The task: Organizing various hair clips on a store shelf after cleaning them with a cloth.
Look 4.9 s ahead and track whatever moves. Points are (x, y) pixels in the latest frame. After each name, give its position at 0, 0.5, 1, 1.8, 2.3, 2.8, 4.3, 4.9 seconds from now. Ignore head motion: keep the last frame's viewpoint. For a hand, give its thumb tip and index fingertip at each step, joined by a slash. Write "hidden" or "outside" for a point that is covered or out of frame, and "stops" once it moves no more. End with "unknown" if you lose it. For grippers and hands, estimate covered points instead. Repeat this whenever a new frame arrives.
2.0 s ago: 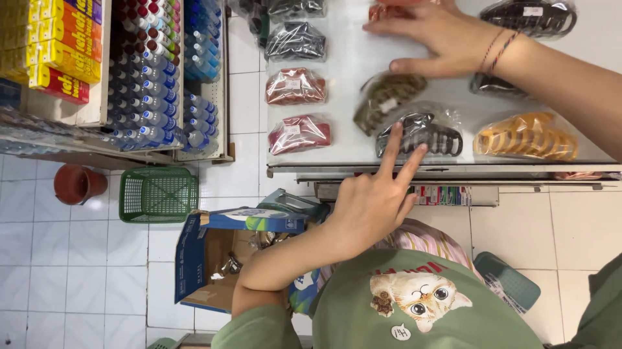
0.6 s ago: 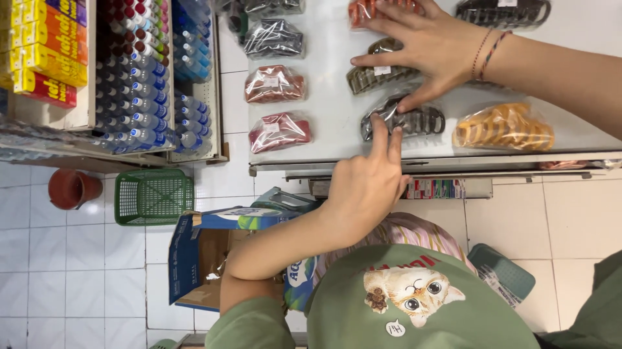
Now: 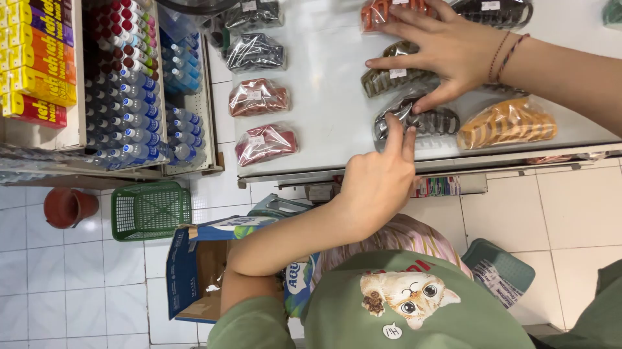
large olive green hair clip: (396, 71) (397, 65) (407, 65) (389, 70) (417, 68) stops
large charcoal hair clip in loose wrapper: (417, 120) (414, 118) (414, 118) (404, 115) (429, 96) stops
large yellow-orange hair clip: (506, 125) (492, 125) (498, 111) stops
large dark gray hair clip: hidden (484, 66) (497, 57) (485, 66) stops
gray-olive hair clip: hidden (327, 174) (346, 156) (341, 122) (342, 128) (343, 127) hidden hidden
left hand: (416, 180)/(405, 126) (359, 138)/(395, 73) (375, 126)/(413, 82) (344, 110)/(340, 103) (326, 148)/(331, 106) (315, 143)/(326, 110) (254, 311)/(248, 300) (263, 261)/(253, 251)
right hand: (417, 113)/(373, 65) (488, 141)/(451, 85) (494, 129)/(463, 77) (406, 129)/(379, 79) (360, 151)/(355, 108) (360, 150)/(355, 112) (200, 248)/(193, 241) (257, 248)/(248, 239)

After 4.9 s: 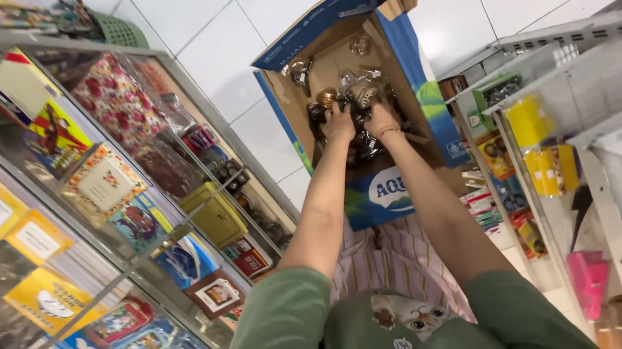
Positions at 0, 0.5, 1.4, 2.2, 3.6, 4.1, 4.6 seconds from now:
cream hair clip: (364, 92) (364, 92) (364, 92) hidden outside outside outside
left hand: (348, 131)/(348, 107) (359, 125)/(348, 110) (345, 99)/(338, 97) (352, 91)/(344, 85) outside outside outside
right hand: (366, 120)/(368, 99) (368, 120)/(370, 104) (381, 120)/(382, 113) (374, 122)/(382, 101) outside outside outside

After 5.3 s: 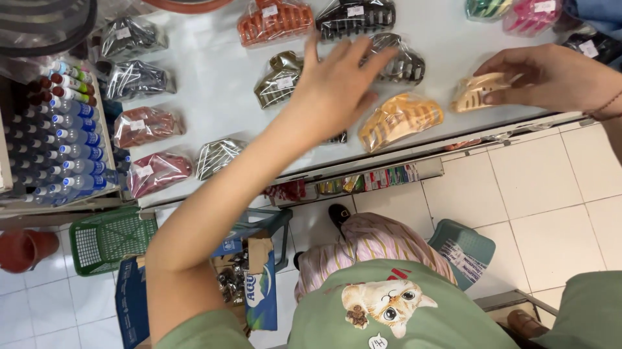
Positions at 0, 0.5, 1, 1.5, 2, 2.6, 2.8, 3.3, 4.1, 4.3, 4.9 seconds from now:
large olive green hair clip: (281, 81) (304, 71) (274, 71) (274, 71) (274, 71) (278, 79) stops
large charcoal hair clip in loose wrapper: (336, 136) (336, 136) (336, 136) (308, 131) (293, 134) stops
large yellow-orange hair clip: (400, 121) (400, 121) (400, 121) (380, 117) (375, 121) stops
large dark gray hair clip: (394, 60) (383, 58) (376, 60) (373, 55) (373, 55) (365, 63) (360, 62) stops
cream hair clip: (481, 92) (465, 96) stops
blue cloth: (595, 14) (595, 14) (595, 14) (595, 14) (595, 14) (595, 14) (595, 14) (595, 14) (595, 14) outside outside
left hand: (375, 101)/(393, 57) (308, 91)/(317, 38) (304, 115)/(310, 68) (299, 149)/(306, 103) (255, 32)/outside (278, 95)/(282, 48) (268, 105)/(283, 61) (257, 125)/(262, 83) (327, 129)/(341, 87) (384, 106)/(406, 61) (475, 50)/outside
right hand: (492, 100)/(481, 77) (403, 85)/(393, 27) (402, 95)/(386, 47) (386, 130)/(367, 87) (357, 19)/outside (381, 75)/(359, 31) (376, 82)/(352, 37) (438, 90)/(426, 36) (471, 115)/(459, 59) (547, 82)/(563, 17) outside

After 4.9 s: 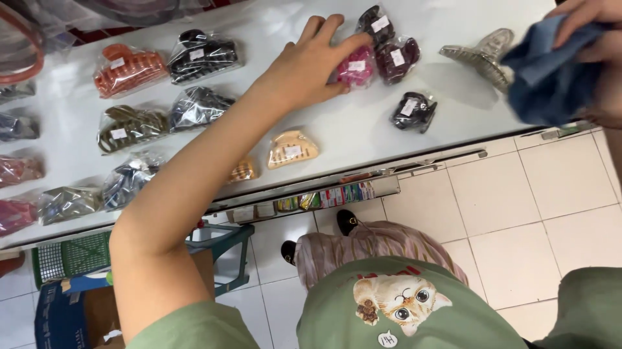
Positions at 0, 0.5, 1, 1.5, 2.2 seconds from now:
blue cloth: (549, 70) (472, 118) (457, 133) (457, 132) (427, 134)
small green marbled hair clip: hidden hidden (325, 121) (334, 158) (334, 158)
small bright pink hair clip: (355, 67) (355, 67) (355, 67) (355, 67) (333, 89)
small black hair clip: (413, 111) (413, 111) (412, 117) (414, 119) (382, 125)
left hand: (339, 99)/(368, 39) (332, 107)/(354, 49) (330, 143)/(340, 89) (349, 144)/(354, 99) (328, 105)/(341, 60)
right hand: (569, 46)/(560, 45) (433, 124)/(438, 79) (432, 133)/(424, 98) (434, 136)/(423, 101) (395, 140)/(388, 100)

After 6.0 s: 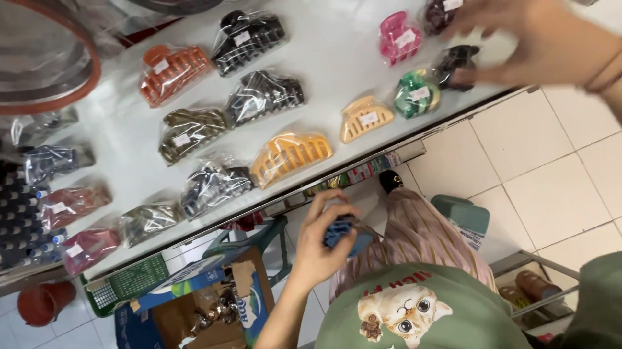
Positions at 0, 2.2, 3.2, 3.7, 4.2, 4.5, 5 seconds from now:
blue cloth: (345, 231) (435, 82) (296, 332) (340, 300) (322, 154) (328, 119) (336, 113)
small bright pink hair clip: (399, 38) (399, 38) (399, 38) (399, 38) (418, 60) (410, 64) (413, 59)
left hand: (351, 234)/(350, 221) (433, 98)/(438, 19) (302, 325)/(278, 307) (348, 294)/(326, 267) (418, 113)/(435, 64) (423, 68)/(421, 47) (412, 61)/(421, 34)

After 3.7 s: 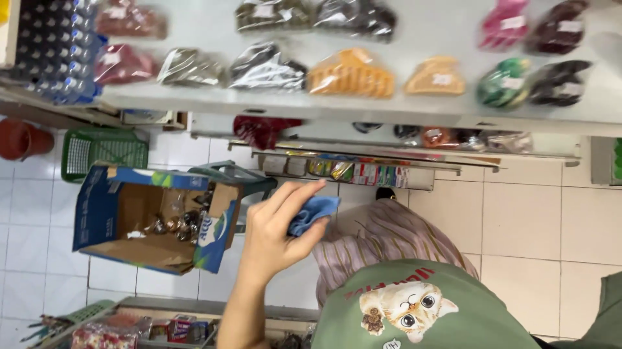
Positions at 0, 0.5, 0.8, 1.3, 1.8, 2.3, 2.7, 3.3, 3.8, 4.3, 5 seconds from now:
blue cloth: (311, 214) (367, 78) (381, 64) (392, 61) (394, 52) (401, 121) (405, 38) (499, 32) (395, 209) (261, 281) outside
small green marbled hair clip: (504, 82) (504, 82) (504, 82) (504, 82) (504, 82) (495, 118) (477, 119) (477, 119) (477, 119) (477, 119) hidden
small bright pink hair clip: (505, 24) (486, 57) (472, 65) (479, 60) (506, 51) (505, 42) (484, 61) (471, 54) (471, 54) (471, 54) hidden
small black hair clip: (561, 83) (561, 83) (561, 83) (561, 83) (561, 83) (532, 116) (531, 120) (531, 120) (531, 120) hidden hidden
small maroon hair clip: (559, 28) (559, 28) (559, 28) (559, 28) (557, 46) (543, 46) (541, 46) (549, 55) (549, 55) hidden hidden
small black hair clip: hidden (535, 8) (535, 11) (546, 3) (546, 3) (546, 3) (546, 3) (546, 3) (546, 3) hidden hidden
translucent gray claw clip: outside outside outside outside outside outside outside outside outside (295, 274) (113, 289)
left hand: (319, 215)/(315, 179) (464, 90)/(503, 50) (485, 64)/(494, 44) (479, 52)/(500, 32) (494, 47)/(515, 19) (480, 113)/(492, 96) (472, 74)/(497, 18) (504, 48)/outside (418, 236)/(402, 181) (230, 292)/(247, 265) outside

